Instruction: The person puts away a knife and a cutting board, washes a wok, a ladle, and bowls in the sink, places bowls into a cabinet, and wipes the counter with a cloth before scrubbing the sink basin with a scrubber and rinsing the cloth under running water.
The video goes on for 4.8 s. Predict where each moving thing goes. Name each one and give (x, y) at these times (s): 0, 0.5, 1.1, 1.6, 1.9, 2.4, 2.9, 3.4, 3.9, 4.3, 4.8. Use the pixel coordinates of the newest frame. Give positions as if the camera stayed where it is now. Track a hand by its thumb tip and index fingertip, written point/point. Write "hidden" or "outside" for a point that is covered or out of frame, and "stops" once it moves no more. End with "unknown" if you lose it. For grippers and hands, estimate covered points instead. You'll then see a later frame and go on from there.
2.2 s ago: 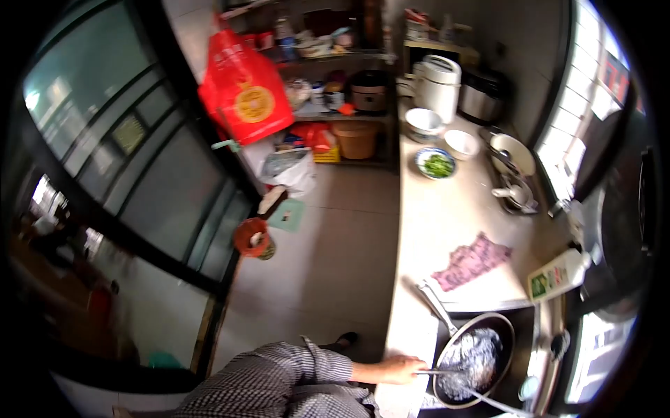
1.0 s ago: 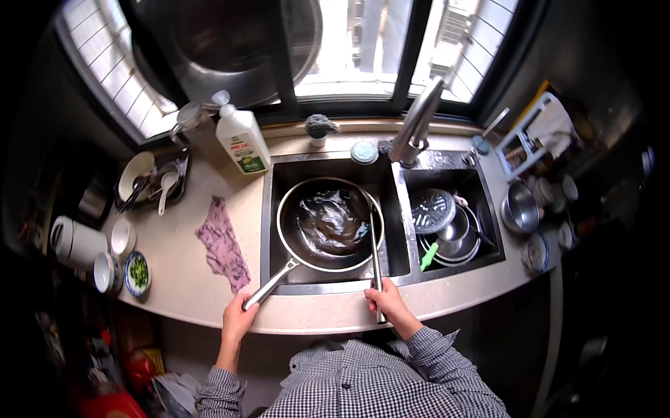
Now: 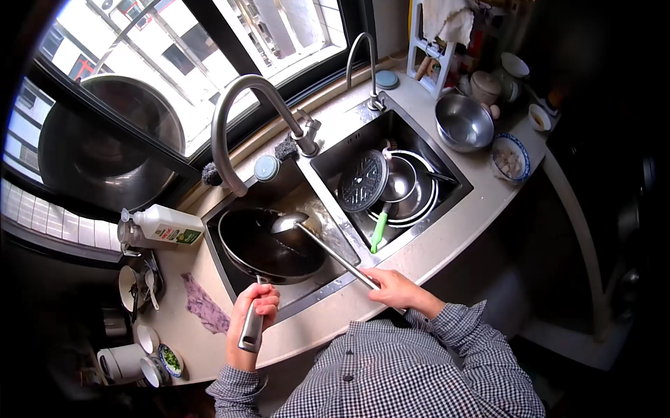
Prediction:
dark wok with steel handle: (271, 247) (253, 250) (278, 270) (286, 251) (321, 239) (355, 212) (364, 207) (364, 206) (364, 201) stops
long steel ladle: (329, 251) (323, 249) (309, 261) (404, 190) (404, 190) (404, 190) (404, 190) (404, 190) (404, 190) (395, 190) (404, 191)
left hand: (266, 285)/(262, 292) (262, 326)/(262, 321) (281, 359)/(287, 353) (290, 378)/(293, 368) (350, 362)/(352, 354) (422, 314)/(415, 308) (432, 302)/(424, 297) (430, 301)/(424, 299) (418, 301)/(418, 297) stops
right hand: (373, 293)/(362, 271) (381, 292)/(367, 272) (342, 294)/(331, 294) (371, 276)/(364, 279) (408, 180)/(403, 181) (388, 111)/(386, 97) (387, 114)/(377, 107) (346, 114)/(339, 115) (385, 160)/(374, 156) (437, 182)/(429, 169) (460, 205)/(443, 192)

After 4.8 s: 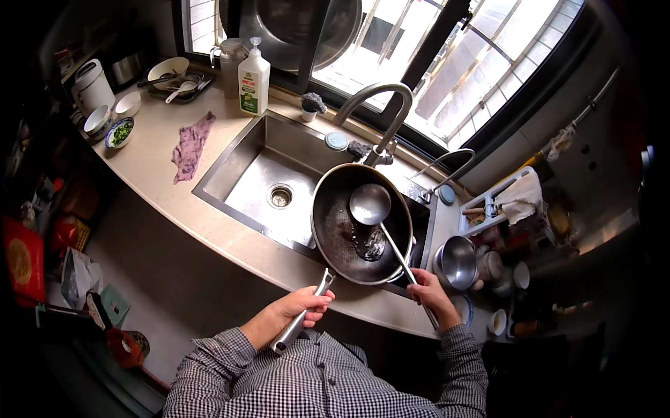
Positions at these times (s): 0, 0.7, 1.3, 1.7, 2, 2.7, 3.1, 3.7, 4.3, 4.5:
dark wok with steel handle: (361, 224) (361, 224) (363, 225) (358, 226) (358, 226) (363, 226) (288, 203) (285, 139) (347, 205) (297, 241)
long steel ladle: (392, 243) (391, 252) (375, 258) (375, 258) (375, 258) (379, 260) (342, 244) (300, 211) (323, 228) (321, 264)
left hand: (329, 300)/(331, 298) (329, 300)/(331, 299) (332, 302)/(332, 299) (332, 303)/(332, 299) (333, 305)/(332, 298) (324, 307)/(326, 299) (250, 307)/(253, 291) (222, 233)/(220, 216) (188, 225)/(193, 234) (160, 255)/(165, 257)
right hand: (410, 288)/(409, 272) (397, 298)/(401, 280) (414, 236)/(414, 232) (421, 200)/(424, 199) (429, 199)/(431, 199) (388, 320)/(393, 298) (352, 311)/(359, 285) (331, 277)/(330, 252) (328, 311)/(336, 286) (309, 354)/(327, 327)

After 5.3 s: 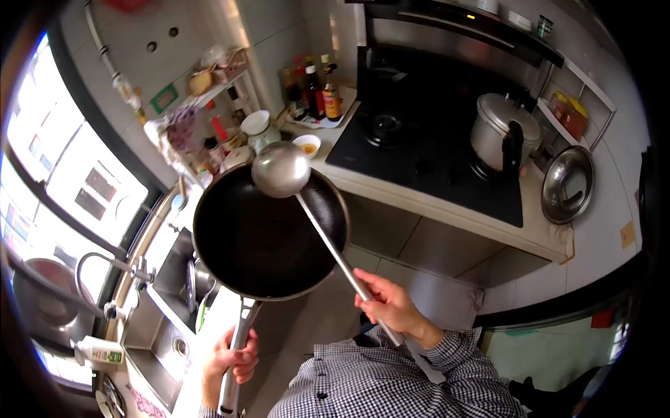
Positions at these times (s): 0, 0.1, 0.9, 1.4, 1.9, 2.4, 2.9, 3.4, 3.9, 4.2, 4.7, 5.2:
dark wok with steel handle: (271, 230) (301, 203) (382, 114) (387, 112) (380, 114) stops
long steel ladle: (322, 236) (359, 211) (399, 129) (396, 123) (396, 123) (396, 123) (396, 123) (396, 123) (396, 123) (396, 123) hidden hidden
steel and glass wok lid: (567, 185) (567, 185) (567, 185) (567, 185) (567, 185) (568, 192) (576, 178) (440, 93) (393, 107) (376, 111) stops
left hand: (247, 358)/(253, 337) (273, 321)/(280, 302) (356, 144)/(361, 140) (358, 127)/(369, 131) (384, 191)/(388, 193) (403, 198)/(408, 198) (379, 204)/(380, 206) (323, 216)/(323, 219) (298, 226)/(302, 226) (302, 222)/(306, 222) (294, 222)/(296, 221) (289, 227)/(291, 228)
right hand: (363, 306)/(356, 272) (391, 272)/(386, 239) (404, 148)/(408, 137) (423, 150)/(417, 155) (579, 230)/(575, 228) (579, 213)/(576, 214) (597, 173)/(596, 174) (445, 51)/(443, 46) (391, 77)/(391, 71) (348, 70)/(354, 58) (324, 76)/(331, 67) (323, 75)/(323, 65)

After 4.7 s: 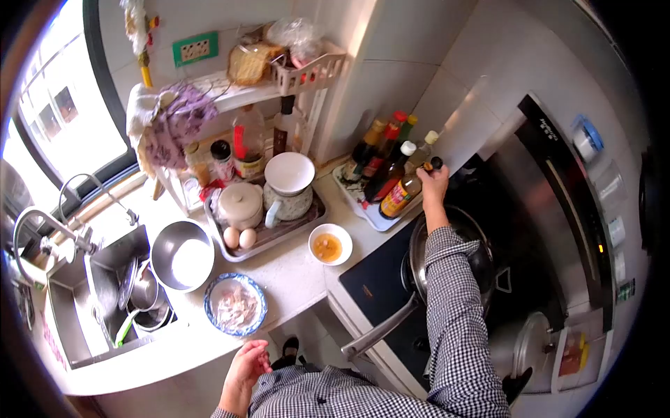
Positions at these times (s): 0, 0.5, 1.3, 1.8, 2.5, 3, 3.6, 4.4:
blue-rimmed bowl of sliced meat: (236, 304) (236, 304) (236, 304) (236, 304) (198, 330) hidden hidden hidden
left hand: (261, 347)/(265, 344) (252, 350)/(255, 348) (236, 400)/(238, 396) outside outside unknown
right hand: (419, 169)/(434, 162) (420, 171)/(429, 158) (366, 162)/(368, 136) (265, 323)/(273, 314) (223, 329)/(222, 322) (66, 365)/(65, 363) unknown

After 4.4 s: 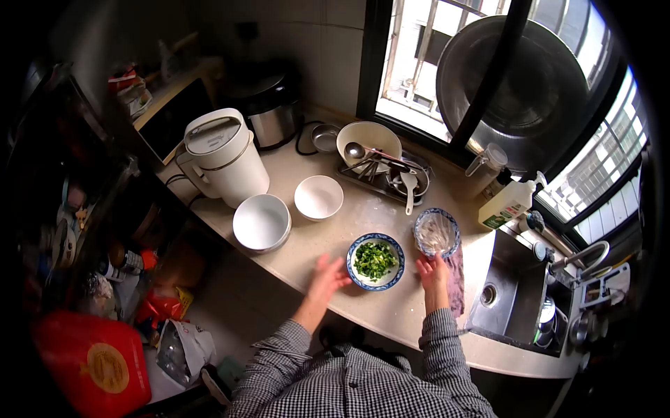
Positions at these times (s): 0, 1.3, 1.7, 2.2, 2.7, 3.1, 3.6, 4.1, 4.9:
white bowl with red outer markings: (262, 222) (333, 254) (332, 253) (333, 253) (337, 248) (337, 247) (336, 246) (339, 247) (303, 230)
left hand: (335, 261)/(324, 254) (323, 271)/(311, 262) (304, 290)/(296, 285) (325, 272)/(314, 264) (312, 251)/(314, 232) (309, 244)/(314, 223) (310, 240)/(310, 222) (326, 249)/(321, 226) (286, 251)/(286, 229)
right hand: (436, 254)/(433, 254) (458, 282)/(459, 272) (596, 290)/(623, 262) (603, 305)/(630, 278) unknown

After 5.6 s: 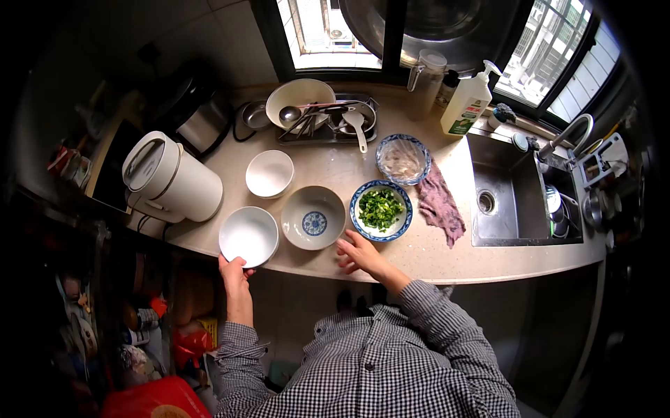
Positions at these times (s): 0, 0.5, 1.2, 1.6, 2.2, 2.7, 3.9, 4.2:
bowl with blue medallion pattern: (313, 218) (322, 229) (502, 218) (538, 190) (535, 179) (526, 184) (465, 211) (449, 218)
left hand: (242, 260)/(231, 245) (263, 257)/(272, 258) (493, 231)/(482, 211) (537, 201)/(524, 190) (534, 190)/(521, 181) (525, 193)/(513, 174) (317, 234)/(312, 235) (258, 246)/(253, 244)
right hand: (339, 243)/(343, 238) (342, 253)/(338, 241) (534, 209)/(525, 209) (556, 152)/(554, 152) (550, 141)/(548, 143) (548, 145)/(547, 140) (474, 225)/(467, 215) (466, 229)/(461, 215)

